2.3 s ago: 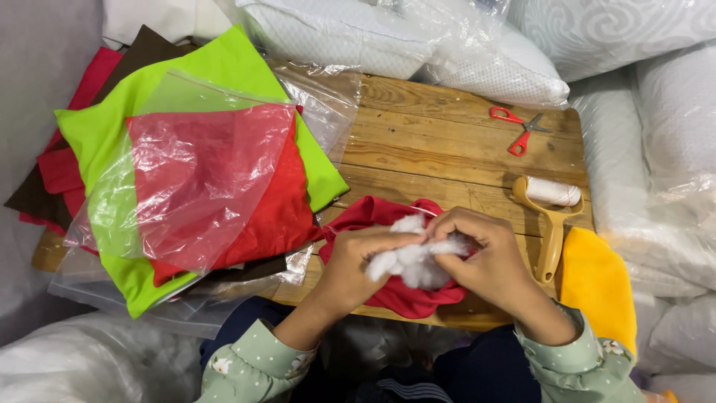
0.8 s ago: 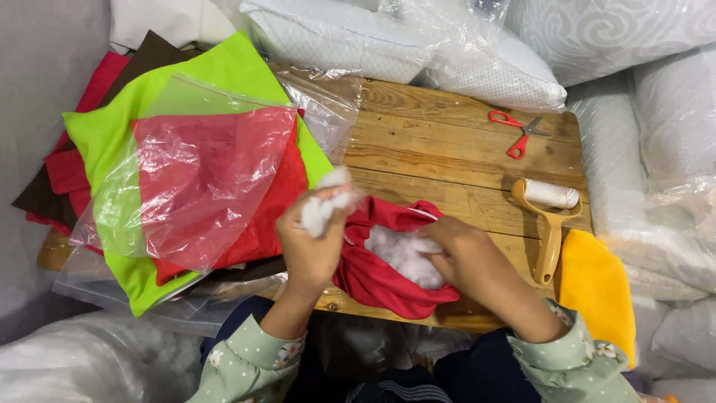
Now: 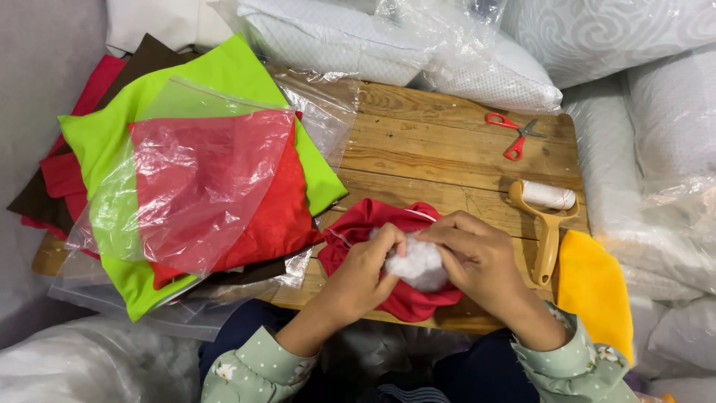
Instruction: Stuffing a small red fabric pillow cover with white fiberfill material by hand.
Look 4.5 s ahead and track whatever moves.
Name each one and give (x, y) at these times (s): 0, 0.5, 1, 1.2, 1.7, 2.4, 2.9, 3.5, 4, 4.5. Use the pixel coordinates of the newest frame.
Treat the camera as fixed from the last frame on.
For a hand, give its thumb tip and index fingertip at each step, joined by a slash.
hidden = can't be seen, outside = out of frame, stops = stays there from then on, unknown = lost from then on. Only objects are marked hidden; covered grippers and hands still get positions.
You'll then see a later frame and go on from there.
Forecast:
small red pillow cover: (392, 260) (396, 255) (398, 266) (400, 262) (398, 271) (393, 266) (409, 251) stops
white fiberfill clump: (414, 262) (397, 278) (423, 268) (386, 274) stops
large white fiberfill clump: hidden hidden hidden hidden hidden hidden hidden hidden outside (168, 397)
left hand: (398, 267)/(397, 248) (379, 274)/(382, 274) (412, 274)/(386, 266) (405, 267)/(382, 259) (351, 248)/(372, 241) (354, 242)/(363, 227) (259, 240)/(246, 232) (231, 348)/(207, 335) (227, 360)/(196, 340) (209, 387)/(173, 311)
right hand: (428, 241)/(417, 239) (395, 274)/(394, 271) (429, 285)/(418, 244) (445, 244)/(438, 235) (402, 283)/(389, 262) (406, 268)/(397, 244) (303, 368)/(260, 361) outside (88, 382)/(92, 380) (197, 401)/(217, 379)

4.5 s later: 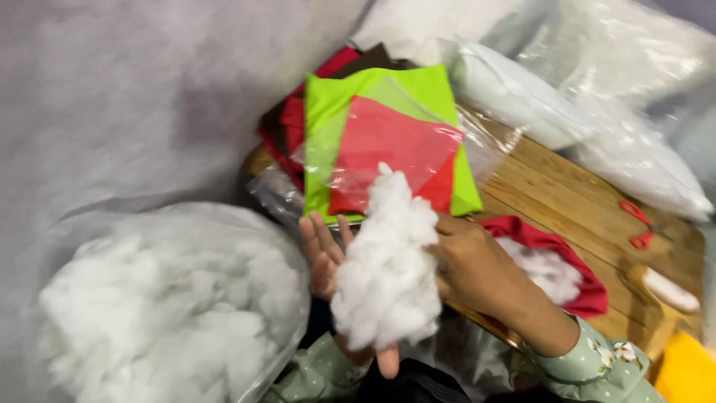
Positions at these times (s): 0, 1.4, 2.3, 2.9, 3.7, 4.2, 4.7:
large white fiberfill clump: (386, 266) (518, 269) (459, 261) (502, 259) (528, 264) (518, 241) (512, 260)
left hand: (384, 284)/(351, 228) (505, 274)/(505, 252) (468, 257)/(465, 226) (491, 258)/(489, 231) (537, 265)/(542, 250) (532, 255)/(534, 232) (526, 263)/(526, 241)
right hand: (407, 278)/(424, 269) (593, 266)/(584, 258) (563, 275)/(566, 247) (585, 268)/(582, 264) (563, 276)/(570, 251) (613, 268)/(602, 266) (525, 273)/(521, 270)

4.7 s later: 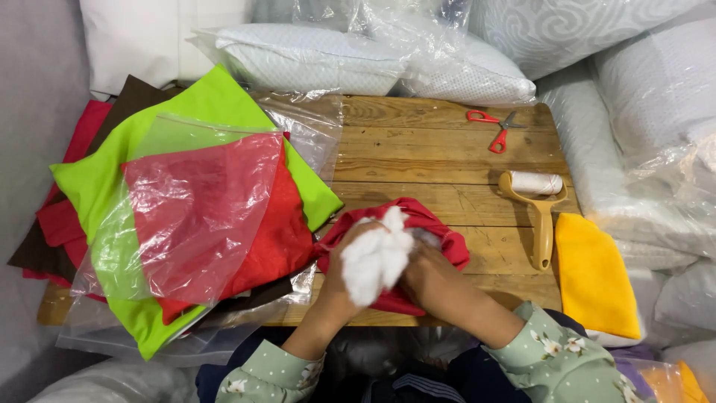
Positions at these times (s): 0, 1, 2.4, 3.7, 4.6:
large white fiberfill clump: (376, 257) (403, 265) (400, 259) (414, 261) (376, 246)
left hand: (390, 252)/(381, 229) (397, 281)/(399, 236) (408, 266)/(395, 229) (397, 261)/(398, 235) (350, 231)/(356, 226)
right hand: (389, 270)/(386, 267) (429, 260)/(411, 227) (393, 277)/(390, 255) (407, 261)/(411, 253) (418, 279)/(399, 246)

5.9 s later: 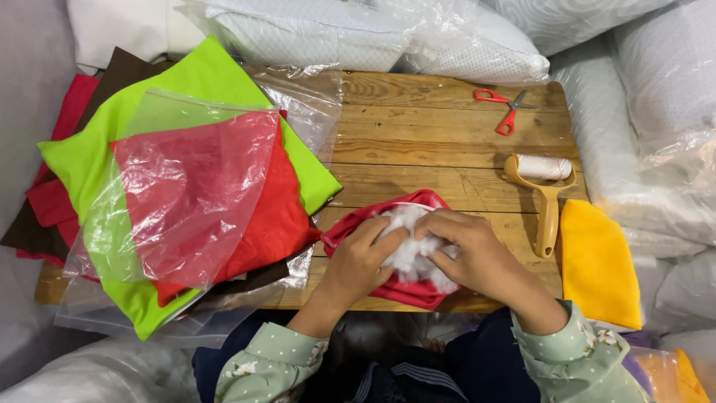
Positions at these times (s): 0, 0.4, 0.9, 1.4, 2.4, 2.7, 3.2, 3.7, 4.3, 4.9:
small red pillow cover: (394, 249) (394, 249) (394, 249) (394, 249) (412, 259) (396, 247) (394, 244) (393, 237) (408, 257) (421, 242)
large white fiberfill clump: (412, 246) (411, 233) (401, 243) (413, 235) (406, 249) (390, 247) (380, 243) (393, 229) (402, 244) (402, 244)
left hand: (397, 254)/(407, 231) (359, 234)/(367, 221) (400, 260)/(389, 239) (358, 228)/(356, 223) (371, 256)/(368, 253) (338, 218)/(334, 206) (322, 220)/(328, 220) (388, 258)/(386, 241) (384, 255)/(388, 232) (331, 238)/(351, 238)
right hand: (429, 248)/(419, 240) (474, 210)/(470, 208) (401, 261)/(395, 243) (456, 229)/(452, 218) (398, 276)/(380, 253) (400, 273)/(377, 228) (417, 254)/(406, 249) (397, 264)/(400, 263) (445, 223)/(434, 214) (492, 240)/(487, 216)

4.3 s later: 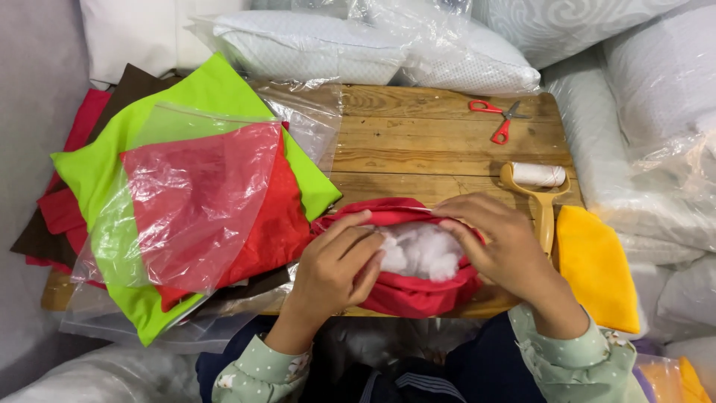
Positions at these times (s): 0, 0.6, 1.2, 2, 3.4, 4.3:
small red pillow cover: (405, 257) (418, 242) (402, 237) (401, 240) (392, 239) (392, 239)
left hand: (382, 255)/(386, 233) (331, 239)/(350, 239) (347, 259)/(361, 216) (349, 255)/(361, 199) outside outside
right hand: (440, 224)/(430, 216) (486, 240)/(482, 217) (461, 269)/(442, 216) (448, 255)/(431, 212) (330, 344)/(308, 336) outside

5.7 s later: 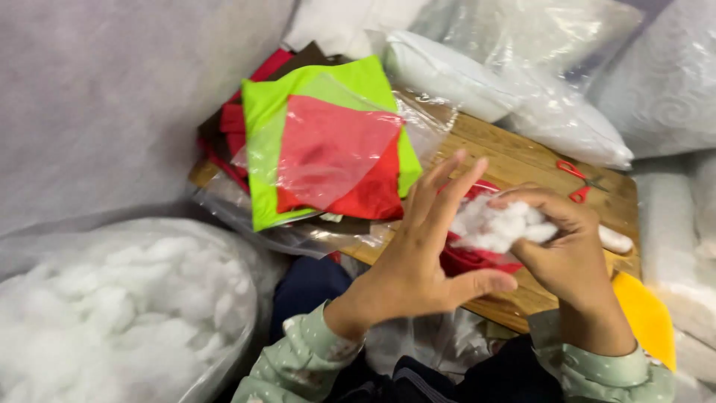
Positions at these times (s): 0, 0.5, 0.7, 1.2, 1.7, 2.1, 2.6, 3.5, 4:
small red pillow cover: (481, 241) (481, 241) (481, 241) (481, 241) (481, 241) (481, 241) (481, 241) (481, 241) (480, 216)
white fiberfill clump: (501, 224) (501, 208) (500, 214) (471, 204) (490, 212) (483, 204) (485, 212) (495, 226) (491, 217)
left hand: (510, 290)/(482, 175) (504, 200)/(514, 184) (513, 231)/(520, 196) (482, 198)/(482, 183) (475, 213)/(491, 207) (481, 197)/(479, 179) (467, 217)/(488, 199) (491, 214)/(504, 204) (479, 214)/(481, 203)
right hand: (521, 244)/(498, 206) (510, 218)/(519, 198) (520, 214)/(521, 207) (489, 210)/(486, 208) (495, 223)/(503, 196) (519, 210)/(527, 211) (491, 225)/(503, 197) (504, 223)/(495, 213) (507, 225)/(505, 214)

